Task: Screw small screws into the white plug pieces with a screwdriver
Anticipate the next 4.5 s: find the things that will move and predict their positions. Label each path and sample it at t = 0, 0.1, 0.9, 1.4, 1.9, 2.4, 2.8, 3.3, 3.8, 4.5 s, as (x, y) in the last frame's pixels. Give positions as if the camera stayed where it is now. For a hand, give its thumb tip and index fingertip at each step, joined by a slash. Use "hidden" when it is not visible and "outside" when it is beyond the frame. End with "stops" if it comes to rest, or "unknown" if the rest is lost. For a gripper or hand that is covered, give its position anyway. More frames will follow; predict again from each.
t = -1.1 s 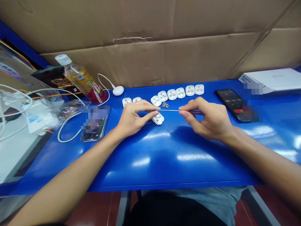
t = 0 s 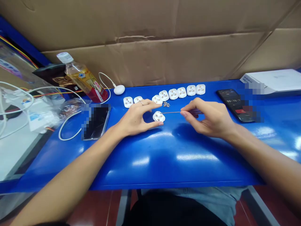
screwdriver with red and purple handle: (183, 112) (184, 113) (183, 115) (183, 115) (183, 116) (182, 118) (186, 118) (192, 118) (193, 114) (191, 117)
small metal screw: hidden hidden hidden hidden hidden (176, 125) (176, 125) (174, 121) (174, 119) (165, 117)
left hand: (163, 124)/(164, 107) (163, 126)/(164, 109) (163, 125)/(163, 111) (163, 126)/(165, 112) (163, 126)/(165, 111) (163, 126)/(164, 111) (161, 123)/(163, 109) (161, 122)/(165, 106) (162, 121)/(165, 105) (165, 120)/(166, 117)
right hand: (183, 115)/(183, 116) (183, 115)/(184, 116) (181, 117)/(182, 117) (182, 117)/(182, 114) (184, 120)/(182, 118) (178, 121)/(176, 119) (188, 119)/(188, 120) (194, 117)/(194, 120) (196, 114)/(196, 118) (192, 119)/(191, 119)

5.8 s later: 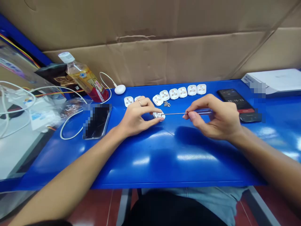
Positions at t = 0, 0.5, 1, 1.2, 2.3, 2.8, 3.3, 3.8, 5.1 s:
left hand: (163, 118)/(164, 113) (164, 117)/(166, 113) (165, 116)/(162, 115) (164, 116)/(164, 115) (162, 125)/(165, 110) (164, 126)/(164, 111) (165, 126)/(165, 112) (163, 125)/(165, 111) (163, 115)/(165, 113)
right hand: (190, 114)/(190, 114) (189, 114)/(189, 114) (187, 113)/(187, 113) (186, 115)/(185, 115) (186, 116)/(184, 117) (183, 114)/(183, 112) (184, 113)/(184, 113) (184, 114)/(184, 114) (186, 112)/(186, 114)

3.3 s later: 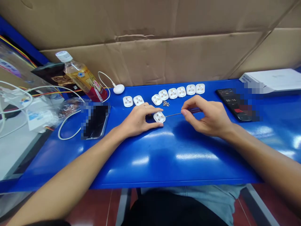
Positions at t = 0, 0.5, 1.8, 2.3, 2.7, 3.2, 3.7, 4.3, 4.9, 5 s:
left hand: (164, 126)/(164, 111) (163, 125)/(164, 110) (162, 115)/(164, 113) (164, 122)/(166, 107) (162, 124)/(164, 109) stops

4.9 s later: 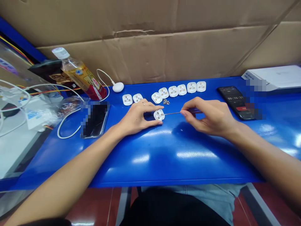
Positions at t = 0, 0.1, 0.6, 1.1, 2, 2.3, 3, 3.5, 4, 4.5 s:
right hand: (183, 113)/(184, 113) (183, 113)/(183, 113) (179, 117)/(180, 112) (182, 113)/(177, 107) (182, 113)/(179, 108) (182, 110)/(178, 108) (181, 111)/(178, 106) (180, 111)/(177, 107) (180, 111)/(176, 104) (177, 114)/(176, 112)

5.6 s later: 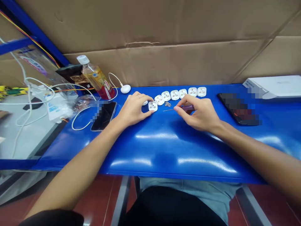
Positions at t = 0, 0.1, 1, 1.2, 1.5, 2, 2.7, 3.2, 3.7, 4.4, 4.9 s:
screwdriver with red and purple handle: (179, 109) (179, 109) (178, 113) (178, 112) (178, 113) (184, 102) (186, 101) (189, 100) (191, 101) (189, 101) (185, 106)
white square plug piece: (153, 106) (152, 106) (151, 102) (151, 102) (149, 100) (150, 100) stops
white square plug piece: (159, 100) (159, 100) (159, 100) (159, 100) (159, 100) (159, 100) (161, 107) (165, 112) stops
left hand: (153, 111)/(154, 103) (152, 110)/(153, 102) (142, 104)/(143, 94) (149, 108)/(150, 93) (148, 105)/(151, 96) (158, 108)/(160, 94) (162, 111)/(163, 103) (167, 108)/(166, 102) (166, 105)/(166, 104) (166, 106)/(166, 103) (165, 117)/(167, 105)
right hand: (175, 108)/(179, 109) (175, 109)/(178, 110) (174, 114)/(176, 114) (174, 113)/(176, 114) (174, 113)/(176, 114) (180, 104)/(182, 103) (184, 100)/(186, 100) (187, 100)/(192, 99) (188, 101)/(192, 102) (185, 101)/(190, 100) (184, 106)/(185, 105)

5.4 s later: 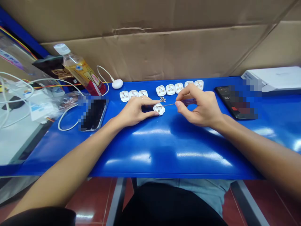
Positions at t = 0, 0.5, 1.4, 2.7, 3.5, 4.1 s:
right hand: (176, 105)/(178, 102) (176, 105)/(177, 103) (176, 103)/(176, 95) (177, 100)/(179, 95) stops

